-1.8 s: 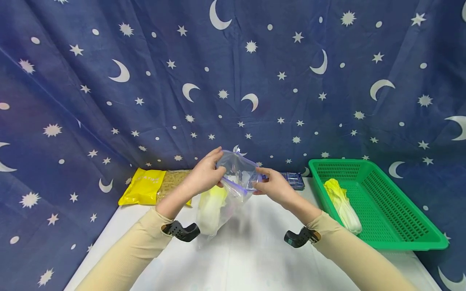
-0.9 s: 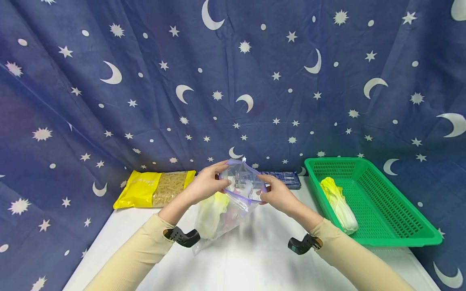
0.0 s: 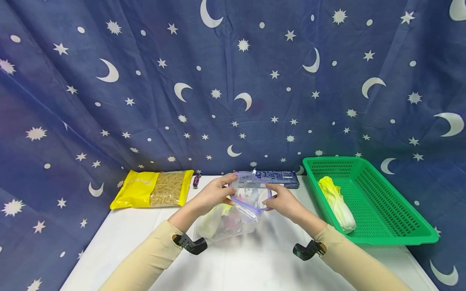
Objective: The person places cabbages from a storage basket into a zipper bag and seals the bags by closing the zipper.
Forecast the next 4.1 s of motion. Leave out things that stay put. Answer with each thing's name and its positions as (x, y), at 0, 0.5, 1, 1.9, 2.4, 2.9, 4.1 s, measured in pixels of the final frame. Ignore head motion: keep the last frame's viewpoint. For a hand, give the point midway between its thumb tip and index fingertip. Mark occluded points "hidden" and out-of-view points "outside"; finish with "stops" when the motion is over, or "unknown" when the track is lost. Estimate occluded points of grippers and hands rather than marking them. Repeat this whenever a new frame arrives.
pale napa cabbage: (213, 219) (211, 217) (211, 209) stops
right hand: (264, 194) (273, 187) (303, 170) (338, 181) (338, 190) (337, 198) (338, 200)

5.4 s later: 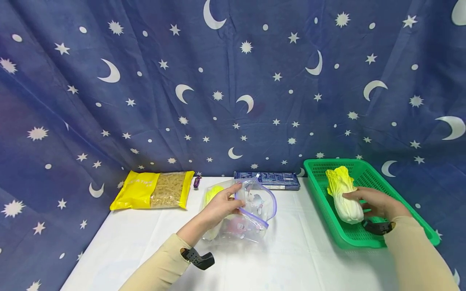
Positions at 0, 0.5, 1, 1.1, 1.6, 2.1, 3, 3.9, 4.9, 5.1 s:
napa cabbage with bright yellow leaves: (344, 195) (349, 183) (340, 172) (335, 171) (309, 173) (287, 185) (277, 204) (278, 208) (273, 208) (272, 207)
left hand: (243, 193) (243, 193) (243, 193) (244, 193) (244, 192) (245, 192) (243, 192) (247, 193) (251, 197) (251, 197)
right hand: (350, 191) (356, 179) (345, 169) (341, 168) (313, 172) (293, 184) (280, 200) (276, 204) (269, 199) (269, 201)

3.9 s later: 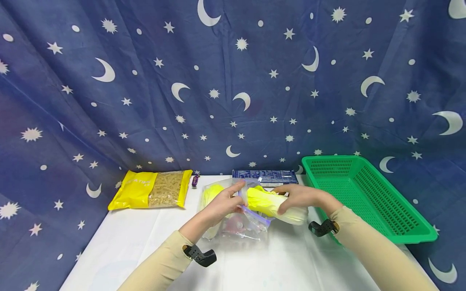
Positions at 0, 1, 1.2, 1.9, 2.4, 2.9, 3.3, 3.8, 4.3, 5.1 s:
napa cabbage with bright yellow leaves: (276, 205) (271, 205) (269, 205) (267, 199) (262, 198) (261, 199) (260, 201) (258, 202) stops
left hand: (245, 191) (249, 195) (249, 195) (252, 200) (251, 199) (251, 200) (252, 201) (251, 200) (250, 199) (246, 196)
right hand: (273, 202) (267, 197) (267, 199) (266, 191) (263, 192) (264, 196) (262, 199) (262, 203) (261, 197) (270, 202)

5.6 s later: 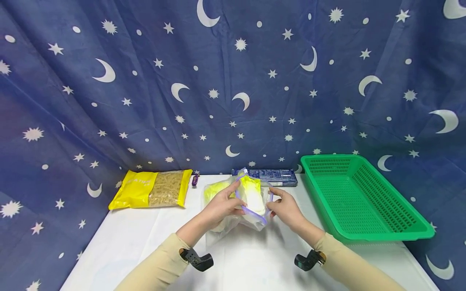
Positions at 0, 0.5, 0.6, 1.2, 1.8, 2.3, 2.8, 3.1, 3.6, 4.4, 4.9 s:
clear zipper bag with purple seal: (239, 207) (237, 206) (237, 206) (234, 202) (234, 200) (233, 198) (234, 197) (234, 197) (234, 195) (239, 191) (240, 191)
pale napa cabbage: (218, 207) (216, 209) (216, 209) (216, 210) (216, 211) (217, 211) (219, 212) (220, 211) (225, 211) (235, 210) (237, 213)
napa cabbage with bright yellow leaves: (252, 198) (248, 196) (248, 195) (244, 191) (241, 188) (240, 187) (240, 187) (239, 186) (238, 185) (239, 185) (240, 191)
left hand: (242, 192) (235, 188) (235, 187) (230, 182) (225, 176) (224, 173) (222, 171) (220, 170) (219, 167) (218, 163) (218, 162)
right hand: (269, 196) (268, 189) (267, 188) (263, 182) (261, 176) (260, 173) (259, 170) (259, 169) (257, 163) (257, 158) (258, 158)

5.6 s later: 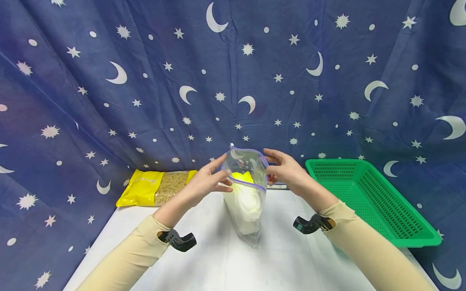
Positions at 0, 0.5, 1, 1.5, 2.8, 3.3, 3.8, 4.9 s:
clear zipper bag with purple seal: (245, 194) (246, 195) (246, 196) (246, 197) (249, 189) (254, 190) (256, 193) (257, 198)
pale napa cabbage: (242, 213) (241, 212) (240, 214) (241, 215) (241, 211) (250, 214) (252, 217) (253, 222)
napa cabbage with bright yellow leaves: (247, 196) (248, 199) (248, 200) (249, 202) (248, 191) (256, 193) (259, 196) (261, 199)
left hand: (228, 163) (220, 151) (230, 149) (228, 154) (212, 157) (214, 164) (216, 165) (217, 171)
right hand: (263, 160) (262, 164) (262, 170) (266, 186) (286, 172) (292, 164) (295, 162) (276, 146)

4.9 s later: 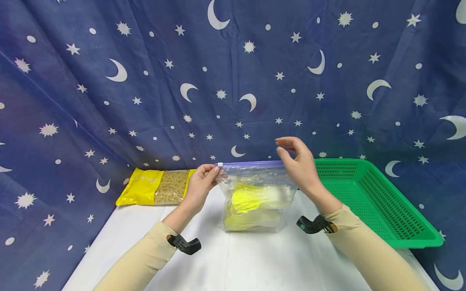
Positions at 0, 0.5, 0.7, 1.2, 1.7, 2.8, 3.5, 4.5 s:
right hand: (276, 145) (224, 164) (221, 165) (219, 166) (224, 168) (229, 169) (236, 169) (255, 169)

